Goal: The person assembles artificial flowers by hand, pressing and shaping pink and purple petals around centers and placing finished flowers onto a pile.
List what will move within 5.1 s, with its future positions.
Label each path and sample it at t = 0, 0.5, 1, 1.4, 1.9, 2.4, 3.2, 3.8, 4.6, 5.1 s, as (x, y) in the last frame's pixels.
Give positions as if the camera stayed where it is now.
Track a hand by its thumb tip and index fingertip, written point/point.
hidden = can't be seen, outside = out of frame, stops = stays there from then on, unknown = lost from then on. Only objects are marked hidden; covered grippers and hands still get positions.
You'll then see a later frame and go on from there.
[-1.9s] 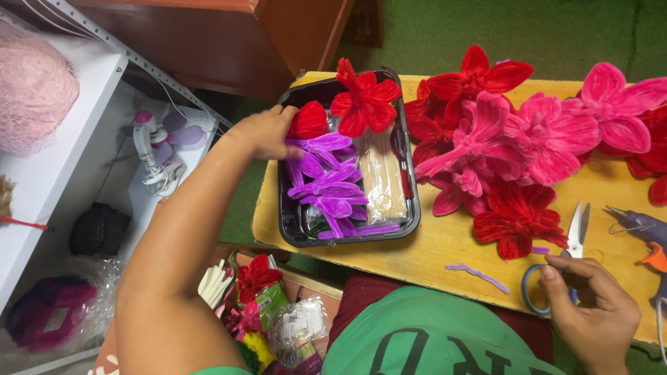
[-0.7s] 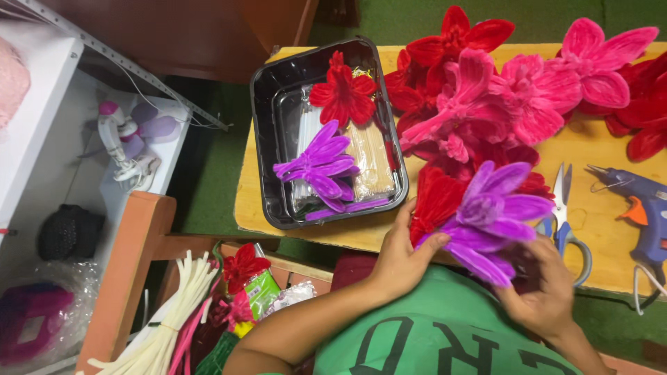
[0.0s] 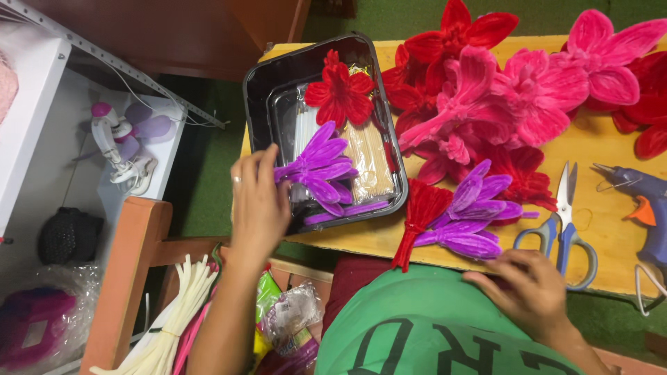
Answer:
purple pipe-cleaner flower with yellow stamens: (318, 164) (325, 161) (305, 124) (432, 190) (459, 207) (465, 211) (459, 216) (460, 267) (474, 242) (465, 269)
left hand: (286, 182)/(278, 149) (303, 187)/(304, 154) (284, 155)/(287, 135) (425, 230)/(426, 207) (449, 236)/(444, 189) (459, 247)/(444, 230) (449, 246)/(445, 211) (463, 283)/(448, 218) (454, 269)/(459, 259) (456, 281)/(458, 226)
right hand: (473, 278)/(493, 263) (569, 276)/(558, 279) (542, 283)/(546, 270) (450, 254)/(489, 169) (456, 258)/(469, 225) (478, 243)/(468, 242) (506, 233)/(470, 234) (496, 331)/(511, 273) (509, 286)/(498, 275) (495, 255)/(485, 248)

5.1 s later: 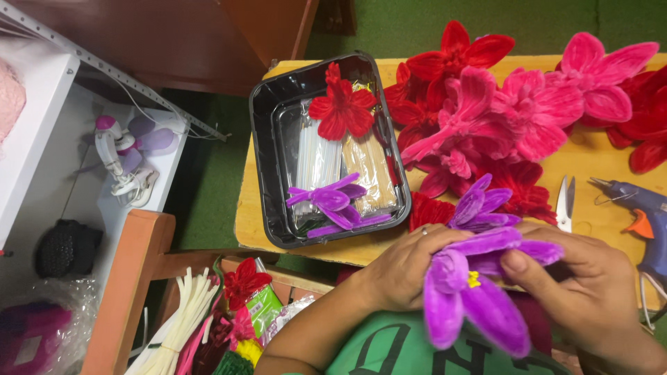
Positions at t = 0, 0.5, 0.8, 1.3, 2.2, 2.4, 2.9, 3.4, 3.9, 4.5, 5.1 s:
purple pipe-cleaner flower with yellow stamens: (474, 281) (447, 281) (459, 284) (452, 281) (458, 256) (455, 250) (456, 239) (458, 237) (466, 261) (446, 250) (465, 244)
left hand: (463, 293)/(464, 238) (462, 275)/(493, 249) (459, 282)/(462, 240) (454, 279)/(468, 247) (456, 278)/(446, 265) (447, 267)/(445, 256) (451, 262)/(443, 234) (452, 255)/(436, 229) (461, 266)/(448, 234) (451, 263)/(458, 226) (436, 222)/(454, 200)
right hand: (502, 267)/(492, 260) (501, 285)/(483, 298) (508, 288)/(498, 312) (498, 317)/(488, 337) (499, 298)/(472, 324) (484, 299)/(464, 282) (470, 300)/(461, 274) (473, 300)/(510, 271) (483, 254)/(466, 255) (484, 281)/(466, 265) (472, 274)/(465, 269)

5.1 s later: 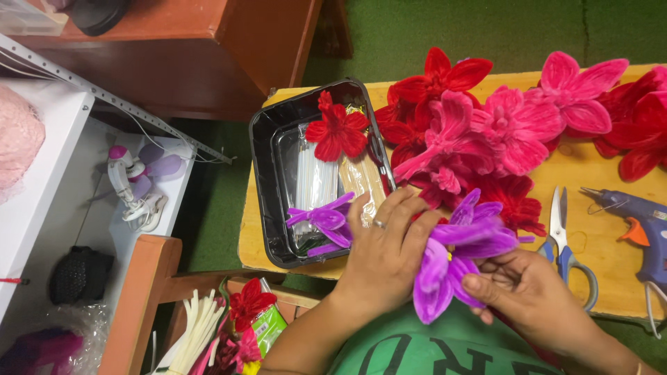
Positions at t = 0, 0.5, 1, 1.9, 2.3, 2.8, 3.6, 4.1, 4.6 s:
purple pipe-cleaner flower with yellow stamens: (453, 255) (435, 240) (448, 242) (446, 258) (445, 244) (454, 239) (452, 238) (457, 227) (453, 242)
left hand: (424, 235)/(438, 213) (465, 275)/(462, 245) (458, 269)/(459, 260) (460, 278)/(463, 258) (457, 272)/(461, 259) (449, 279)/(458, 283) (458, 286)/(457, 279) (445, 243)/(452, 262) (467, 287)/(481, 260)
right hand: (463, 284)/(458, 280) (470, 290)/(463, 265) (506, 289)/(475, 242) (483, 251)/(480, 249) (473, 249)/(474, 225) (475, 284)/(466, 260) (537, 277)/(501, 212) (452, 265)/(466, 236) (510, 281)/(497, 255)

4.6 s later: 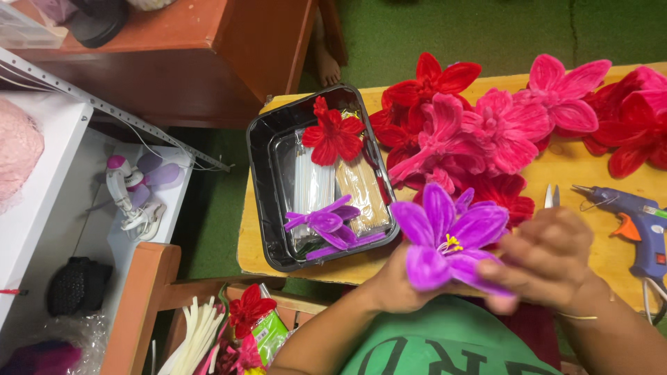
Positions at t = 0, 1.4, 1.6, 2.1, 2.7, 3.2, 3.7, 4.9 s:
purple pipe-cleaner flower with yellow stamens: (448, 242) (441, 233) (436, 233) (437, 250) (438, 251) (455, 258) (434, 255) (435, 240)
left hand: (463, 285)/(476, 259) (447, 259)/(461, 256) (449, 260)/(462, 258) (445, 265)/(460, 257) (455, 299)/(458, 283) (452, 257)/(430, 207) (460, 262)/(456, 247) (446, 289)/(457, 267)
right hand: (504, 279)/(491, 254) (473, 272)/(462, 276) (489, 294)/(471, 278) (482, 323)/(486, 287) (478, 276)/(467, 263) (467, 245)/(470, 230) (483, 245)/(472, 231) (470, 270)/(470, 262)

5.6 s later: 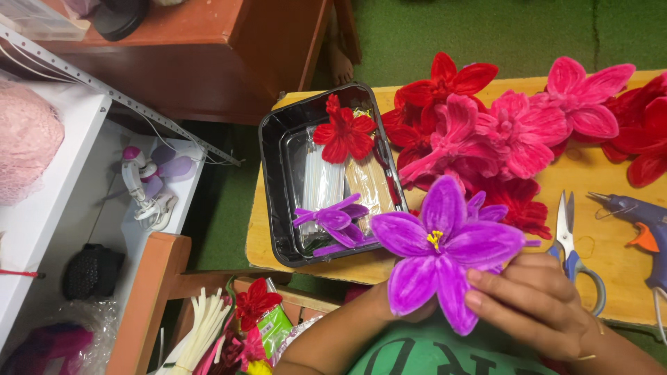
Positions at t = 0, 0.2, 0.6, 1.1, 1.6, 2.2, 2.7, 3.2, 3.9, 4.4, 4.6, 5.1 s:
purple pipe-cleaner flower with yellow stamens: (439, 247) (439, 250) (439, 256) (458, 252) (466, 271) (464, 256) (449, 239) (496, 216) (462, 215) (459, 217) (459, 216) (464, 219)
left hand: (447, 285)/(470, 271) (434, 273)/(460, 264) (435, 259)/(465, 257) (452, 282)/(473, 270) (473, 280)/(493, 225) (469, 275)/(467, 198) (464, 267)/(446, 186) (418, 266)/(437, 243) (465, 249)/(456, 249) (469, 255)/(462, 253) (476, 260)/(470, 247) (475, 262)/(468, 255)
right hand: (498, 308)/(475, 290) (522, 292)/(517, 264) (480, 253)/(474, 240) (475, 293)/(473, 271) (496, 256)/(492, 212) (540, 233)/(523, 197) (492, 292)/(494, 272) (504, 264)/(521, 250) (489, 252)/(483, 255) (482, 248)/(473, 238) (484, 248)/(483, 248) (479, 246)/(483, 257)

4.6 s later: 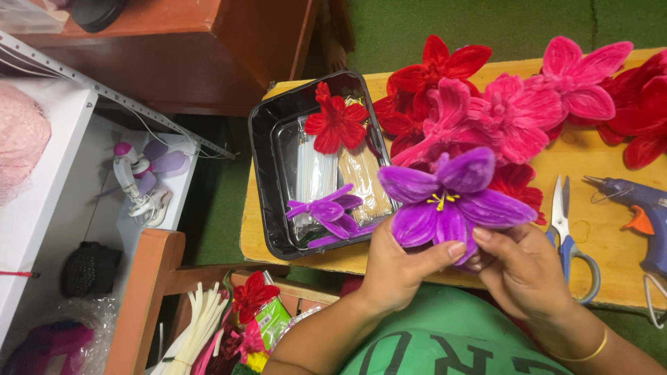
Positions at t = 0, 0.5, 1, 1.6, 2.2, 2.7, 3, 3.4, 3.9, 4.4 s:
left hand: (464, 246)/(458, 233) (462, 247)/(456, 241) (451, 248)/(442, 238) (447, 239)/(429, 221) (445, 247)/(421, 211) (445, 252)/(425, 217) (445, 248)/(442, 230) (415, 249)/(429, 230) (437, 245)/(435, 234) (443, 252)/(442, 238)
right hand: (474, 233)/(473, 234) (469, 232)/(472, 242) (466, 229)/(463, 238) (456, 225)/(452, 233) (458, 232)/(457, 237) (459, 234)/(453, 236) (457, 231)/(455, 239) (456, 235)/(465, 245) (458, 242)/(464, 206) (456, 246)/(464, 199)

